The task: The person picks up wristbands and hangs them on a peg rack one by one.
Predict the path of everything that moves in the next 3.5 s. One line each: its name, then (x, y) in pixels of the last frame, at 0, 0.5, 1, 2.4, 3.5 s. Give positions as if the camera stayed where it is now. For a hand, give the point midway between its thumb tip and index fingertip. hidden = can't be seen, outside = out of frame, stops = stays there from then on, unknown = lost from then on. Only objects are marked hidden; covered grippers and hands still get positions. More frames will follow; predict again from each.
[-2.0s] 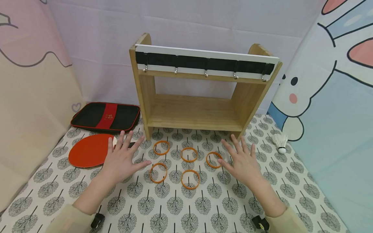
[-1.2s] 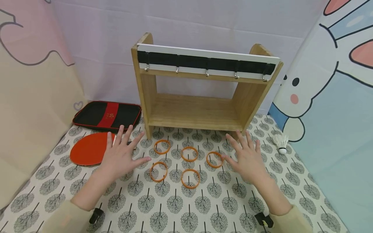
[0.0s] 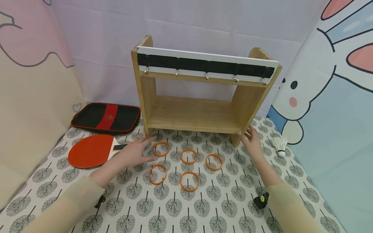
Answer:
orange wristband: (161, 150) (162, 150) (162, 149) (160, 139) (151, 82)
left hand: (155, 148) (157, 149) (159, 146) (155, 133) (140, 74)

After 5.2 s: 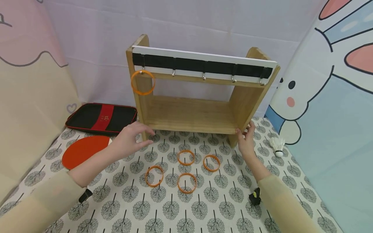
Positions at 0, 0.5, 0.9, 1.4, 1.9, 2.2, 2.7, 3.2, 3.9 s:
orange wristband: (154, 177) (154, 177) (155, 177) (154, 177) (157, 171) (161, 165) (170, 145) (178, 118) (175, 85)
left hand: (152, 139) (157, 161) (159, 169) (159, 170) (160, 163) (161, 156) (163, 138) (166, 116) (164, 94)

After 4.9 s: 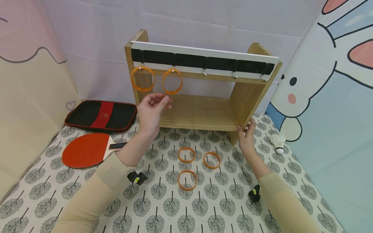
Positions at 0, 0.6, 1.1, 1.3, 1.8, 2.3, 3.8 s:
orange wristband: (187, 180) (187, 180) (187, 180) (187, 180) (188, 180) (187, 181) (190, 135)
left hand: (166, 96) (172, 121) (179, 150) (182, 161) (185, 173) (184, 174) (186, 129)

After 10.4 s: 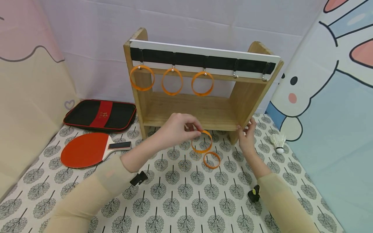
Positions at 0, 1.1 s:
orange wristband: (202, 141) (233, 87)
left hand: (200, 134) (220, 85)

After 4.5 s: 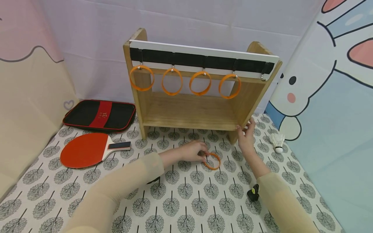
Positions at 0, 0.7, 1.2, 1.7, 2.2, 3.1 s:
orange wristband: (212, 161) (210, 165) (210, 162) (221, 146) (237, 124) (268, 97)
left hand: (207, 159) (207, 161) (211, 156) (218, 138) (230, 116) (254, 94)

